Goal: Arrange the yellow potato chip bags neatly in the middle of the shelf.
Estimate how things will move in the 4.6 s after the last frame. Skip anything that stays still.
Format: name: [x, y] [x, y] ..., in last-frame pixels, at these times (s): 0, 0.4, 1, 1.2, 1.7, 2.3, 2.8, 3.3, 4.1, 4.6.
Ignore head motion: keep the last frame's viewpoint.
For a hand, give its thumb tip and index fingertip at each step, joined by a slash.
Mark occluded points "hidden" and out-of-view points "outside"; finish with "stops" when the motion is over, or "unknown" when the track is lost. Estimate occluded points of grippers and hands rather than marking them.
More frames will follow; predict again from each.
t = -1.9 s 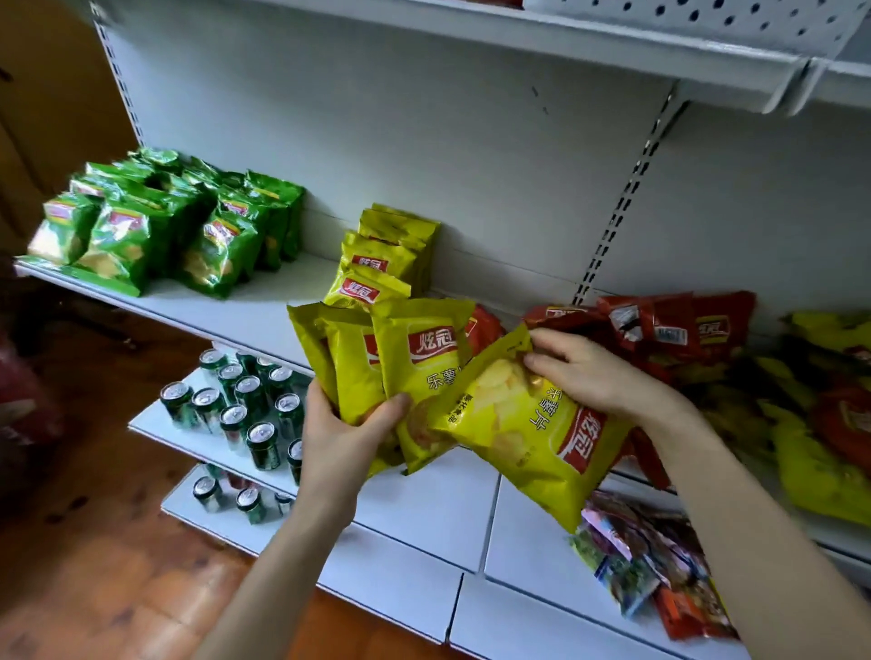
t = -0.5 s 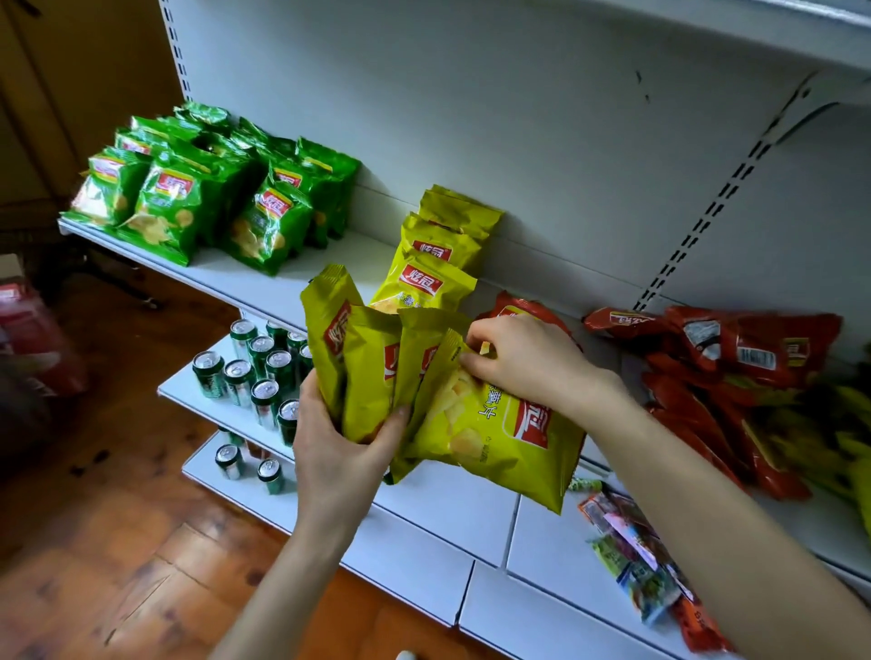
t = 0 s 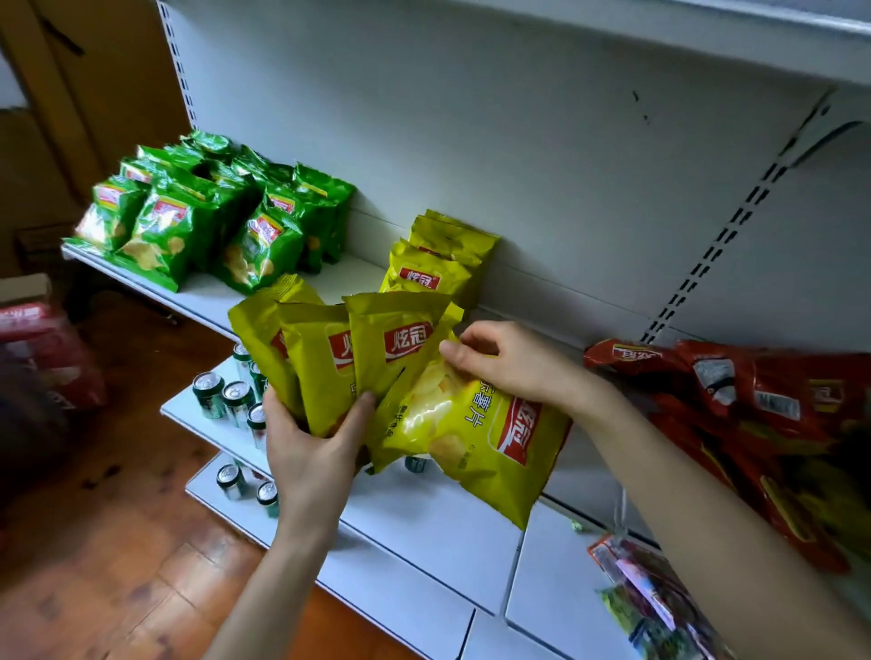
yellow chip bag: [483, 429] [475, 415] [395, 341] [395, 364] [350, 295] [281, 282] [325, 298] [466, 342] [541, 270] [522, 292]
yellow chip bag: [399, 361] [390, 339] [309, 306] [303, 302] [298, 308] [281, 301] [269, 292] [277, 302] [332, 292] [351, 289]
yellow chip bag: [321, 370] [308, 350] [239, 297] [232, 291] [239, 285] [229, 286] [214, 271] [204, 280] [257, 272] [275, 266]
yellow chip bag: [268, 337] [255, 316] [193, 264] [192, 254] [205, 257] [191, 262] [172, 236] [166, 247] [214, 239] [229, 235]
left hand: [373, 392]/[315, 365] [358, 369]/[307, 343] [286, 319]/[241, 296] [279, 318]/[234, 293] [280, 312]/[257, 289] [258, 305]/[246, 291] [243, 295]/[220, 272] [239, 297]/[211, 277] [295, 293]/[264, 275] [325, 293]/[282, 273]
right hand: [431, 346]/[446, 358] [440, 373]/[441, 333] [415, 325]/[415, 299] [418, 347]/[420, 320] [340, 277]/[377, 244] [260, 304]/[326, 253] [316, 309]/[370, 281] [450, 332]/[513, 338] [536, 295]/[580, 279] [528, 315]/[555, 279]

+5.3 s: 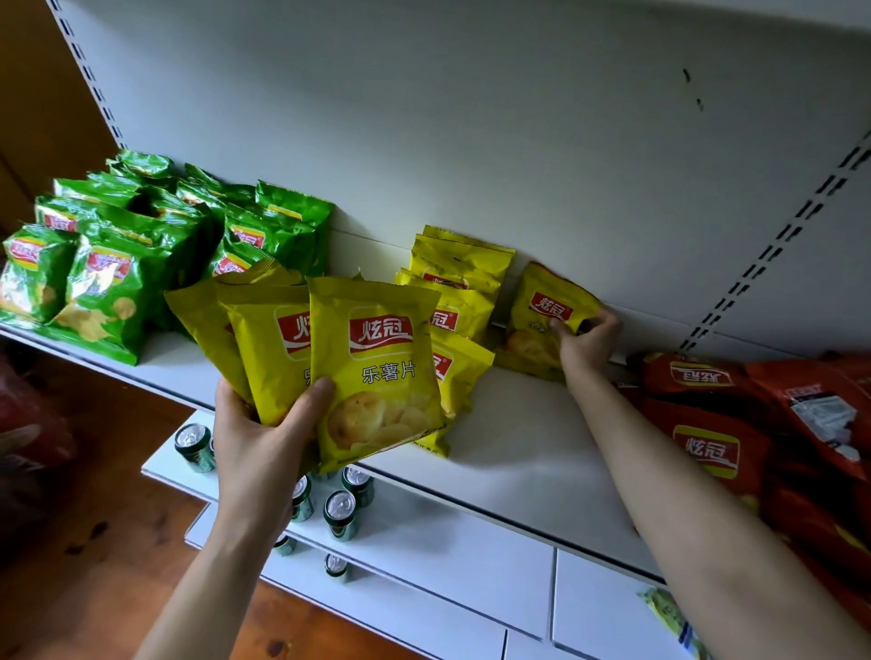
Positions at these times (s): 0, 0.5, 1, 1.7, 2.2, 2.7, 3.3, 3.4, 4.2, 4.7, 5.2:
yellow chip bag: [547, 323] [552, 315] [545, 310] [554, 272] stops
yellow chip bag: [377, 370] [378, 367] [390, 367] [468, 354] [544, 323] [558, 294] stops
yellow chip bag: [275, 357] [276, 354] [290, 349] [346, 354] [348, 361] [367, 363] [474, 324] [579, 275] [530, 342] [479, 349] [479, 349]
yellow chip bag: [205, 331] [208, 327] [228, 324] [282, 317] [256, 323] [273, 323] [359, 346] [364, 348] [389, 363] [450, 382] [591, 346]
left hand: [324, 381]/[280, 349] [331, 384]/[282, 347] [352, 379]/[300, 346] [392, 376]/[357, 338] [368, 377]/[332, 344] [389, 381]/[354, 349] [409, 384]/[385, 344] [398, 380]/[367, 350] [406, 405]/[376, 359] [446, 414]/[440, 368] [426, 425]/[426, 399]
right hand: [550, 320]/[594, 313] [558, 313]/[579, 308] [551, 310]/[584, 313] [497, 362]/[515, 315] [551, 334]/[591, 313] [584, 323]/[631, 308] [508, 341]/[537, 303] [583, 310]/[614, 289] [543, 357]/[573, 345] [507, 402]/[509, 372] [597, 382]/[623, 359]

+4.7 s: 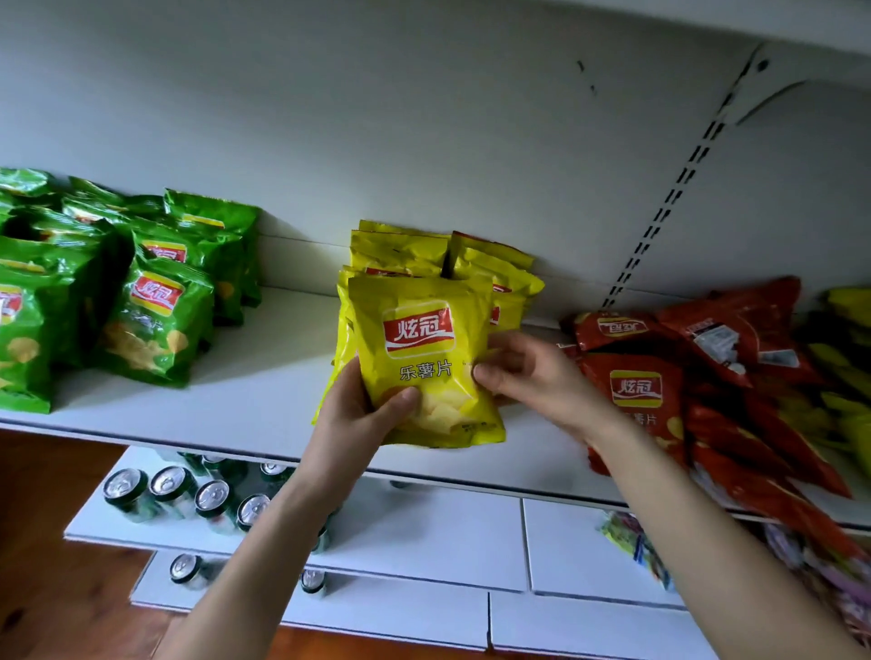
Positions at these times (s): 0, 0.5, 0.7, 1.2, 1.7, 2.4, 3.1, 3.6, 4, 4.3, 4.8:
yellow chip bag: [423, 362] [541, 310] [500, 349] [480, 344] [493, 325] stops
left hand: [420, 395]/[405, 355] [398, 412]/[393, 388] [386, 435]/[392, 427] [382, 455]/[390, 430] [528, 487]/[519, 474] outside outside outside outside outside outside
right hand: [474, 374]/[470, 347] [545, 345]/[563, 320] [509, 376]/[526, 352] [498, 368]/[522, 353] [649, 347]/[653, 340] outside outside outside outside outside outside

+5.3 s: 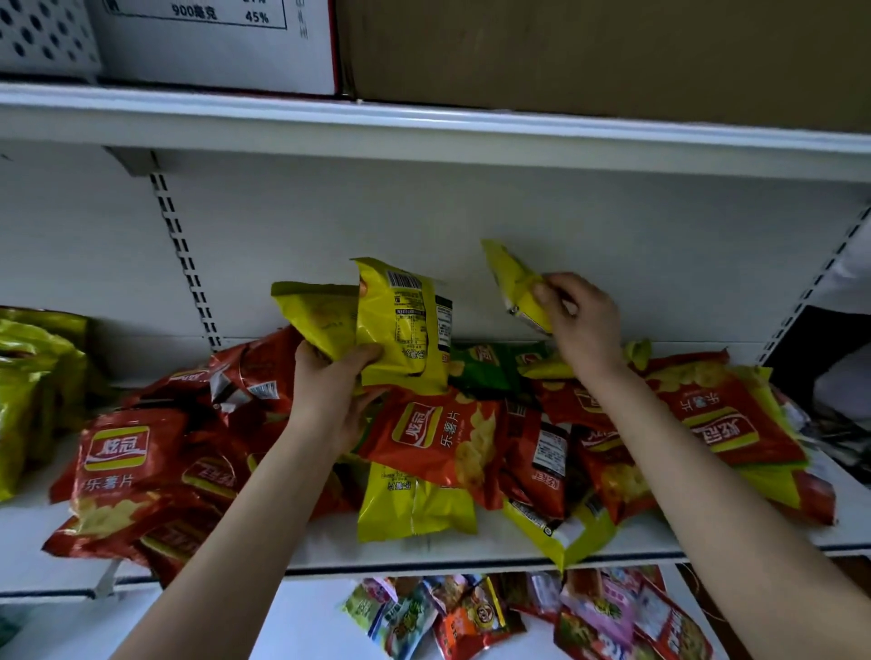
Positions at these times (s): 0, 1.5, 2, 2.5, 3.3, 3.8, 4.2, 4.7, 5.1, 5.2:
yellow chip bag: [323, 320] outside outside outside outside outside outside outside outside outside
yellow chip bag: [403, 327] outside outside outside outside outside outside outside outside outside
yellow chip bag: [520, 287] outside outside outside outside outside outside outside stops
left hand: [379, 339]/[351, 325] outside outside outside outside outside outside outside outside outside
right hand: [537, 286]/[535, 281] outside outside outside outside outside outside outside outside outside

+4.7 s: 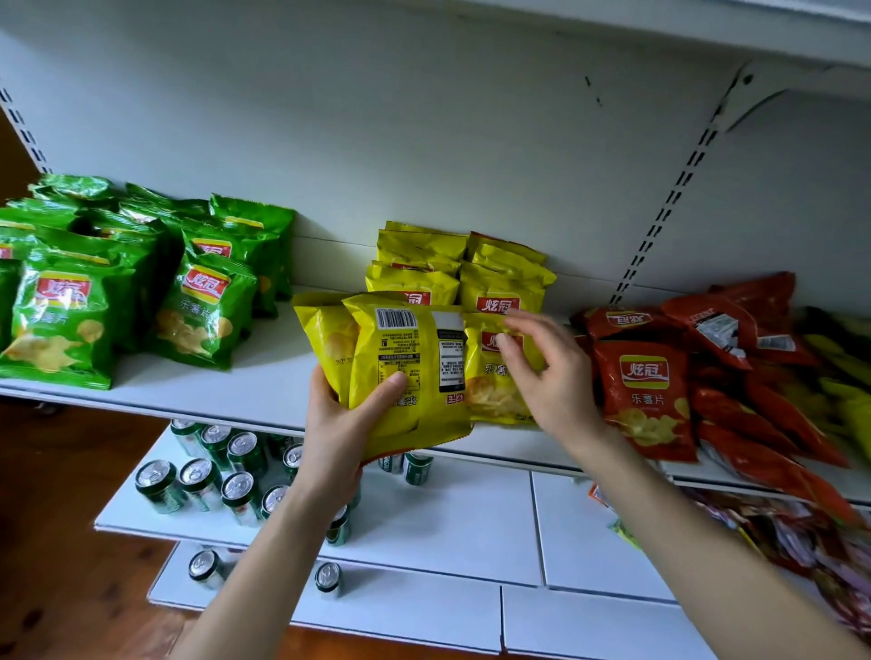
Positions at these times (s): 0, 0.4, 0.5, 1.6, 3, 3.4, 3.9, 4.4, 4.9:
yellow chip bag: [327, 343] [349, 330] [352, 339] [334, 321] [325, 368] [331, 374] [352, 377] [400, 365] [441, 442]
yellow chip bag: [408, 372] [414, 362] [423, 350] [458, 336] [493, 383] [504, 365] [504, 376] [505, 366] [505, 366]
left hand: [400, 379]/[368, 347] [363, 335]/[385, 333] [361, 333]/[380, 330] [386, 344]/[340, 325] [336, 383]/[312, 363] [339, 390]/[317, 370] [346, 387]/[337, 364] [390, 374]/[372, 345] [424, 417]/[401, 391]
right hand: [499, 332]/[502, 317] [415, 424]/[418, 335] [424, 396]/[427, 326] [533, 308]/[544, 303] [483, 411]/[495, 371] [488, 403]/[501, 357] [491, 410]/[502, 367] [444, 379]/[452, 353] [467, 389]/[473, 350]

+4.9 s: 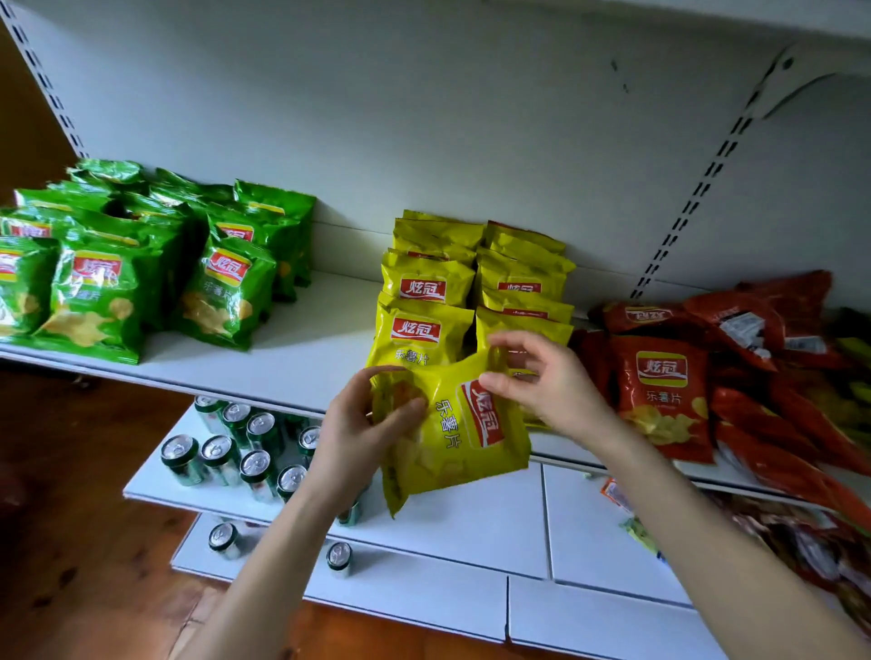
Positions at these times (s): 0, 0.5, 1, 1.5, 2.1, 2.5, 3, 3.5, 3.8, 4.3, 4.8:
yellow chip bag: [449, 429] [449, 400] [423, 366] [424, 360] [414, 361] [407, 364] [407, 364] [407, 364] hidden hidden hidden
left hand: [433, 403]/[411, 376] [416, 413]/[402, 397] [394, 374]/[376, 338] [392, 382]/[381, 332] [384, 393]/[369, 330] [439, 405]/[444, 372] [787, 535]/[777, 504] outside outside outside outside
right hand: [476, 377]/[484, 338] [466, 375]/[473, 335] [434, 421]/[444, 351] [430, 419]/[442, 354] [418, 419]/[438, 363] [508, 360]/[528, 349] outside outside outside outside outside

